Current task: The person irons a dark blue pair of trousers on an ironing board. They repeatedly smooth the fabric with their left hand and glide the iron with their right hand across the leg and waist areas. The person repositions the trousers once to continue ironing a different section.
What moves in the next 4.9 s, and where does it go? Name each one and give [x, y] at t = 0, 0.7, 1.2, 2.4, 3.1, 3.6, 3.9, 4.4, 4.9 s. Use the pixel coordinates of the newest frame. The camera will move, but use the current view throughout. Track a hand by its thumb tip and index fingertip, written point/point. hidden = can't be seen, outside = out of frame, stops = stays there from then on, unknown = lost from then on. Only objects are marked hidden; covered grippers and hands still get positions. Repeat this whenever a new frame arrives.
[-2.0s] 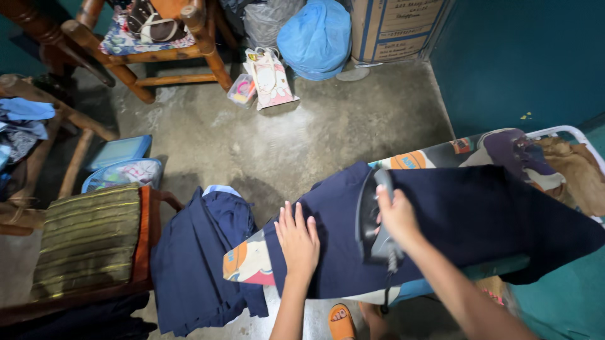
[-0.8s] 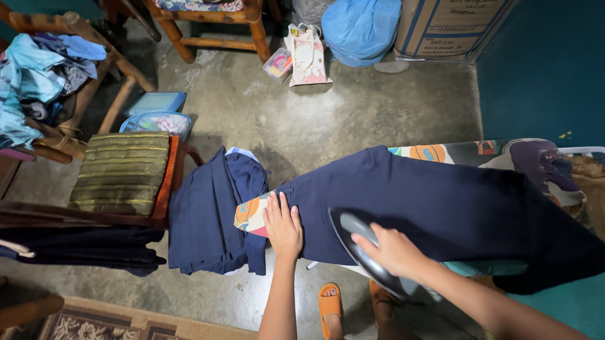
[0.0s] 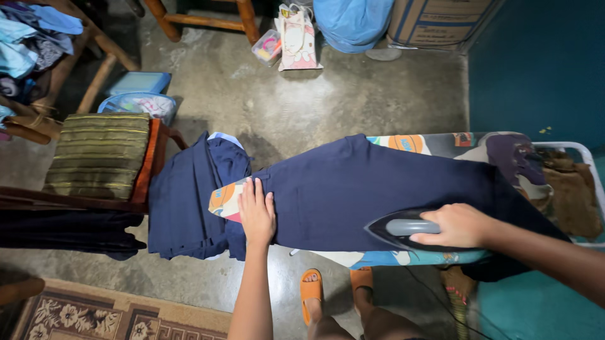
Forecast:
grey clothes iron: [421, 231] [357, 231] [360, 221] [406, 178] [390, 179] [356, 171] [352, 222] [293, 198] [288, 198]
dark blue trousers: [397, 192] [397, 192] [397, 192] [378, 196] [367, 199] [367, 199] [374, 189] [361, 193] [351, 191]
left hand: [270, 194]/[257, 180] [272, 195]/[258, 181] [273, 194]/[259, 180] [260, 182]/[241, 186] [290, 172]/[278, 158] [285, 175]/[275, 159] [250, 183]/[239, 174] [235, 181]/[237, 179] [234, 182]/[236, 180]
right hand: [415, 238]/[424, 226] [342, 235]/[362, 221] [346, 226]/[359, 206] [394, 164]/[411, 161] [376, 157]/[394, 161] [344, 145]/[360, 159] [343, 204]/[357, 211] [280, 176]/[293, 186] [274, 173]/[287, 183]

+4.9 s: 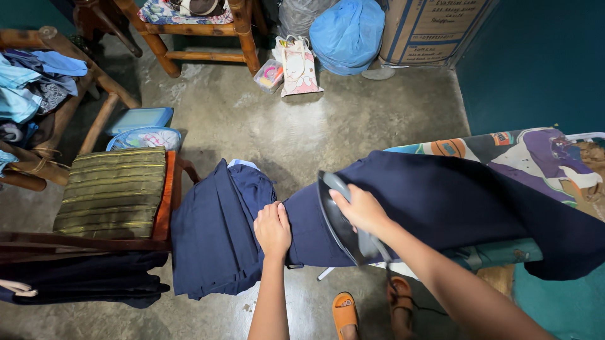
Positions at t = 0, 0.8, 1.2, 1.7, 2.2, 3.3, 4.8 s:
grey clothes iron: [347, 217] [377, 216] [404, 252] [377, 226] [437, 219] [401, 188] [352, 203]
dark blue trousers: [416, 203] [435, 203] [431, 207] stops
left hand: [281, 206]/[281, 204] [281, 207]/[279, 206] [285, 208]/[277, 197] [310, 203]/[301, 192] [310, 203]/[300, 190] [313, 203]/[303, 190] [296, 213]/[282, 200]
right hand: [332, 192]/[341, 202] [364, 193]/[381, 195] [392, 233]/[402, 235] [364, 206]/[379, 207] [430, 194]/[440, 208] [398, 153]/[399, 170] [331, 188]/[353, 188]

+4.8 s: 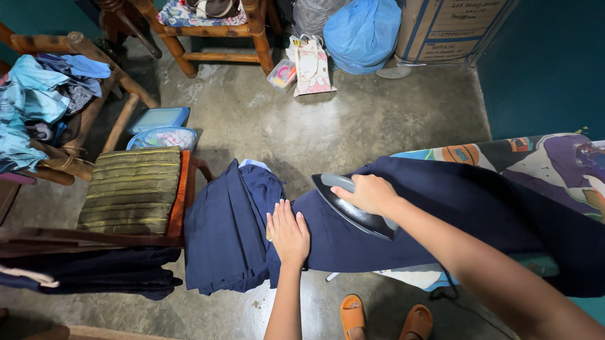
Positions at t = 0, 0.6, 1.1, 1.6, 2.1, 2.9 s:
grey clothes iron: [354, 205] [354, 220] [369, 249] [364, 251] [357, 221] [363, 217]
right hand: [333, 190]/[356, 190] [334, 195]/[350, 208] [352, 226]/[367, 234] [349, 224]/[364, 235] [340, 203]/[361, 198] [347, 208]/[367, 204]

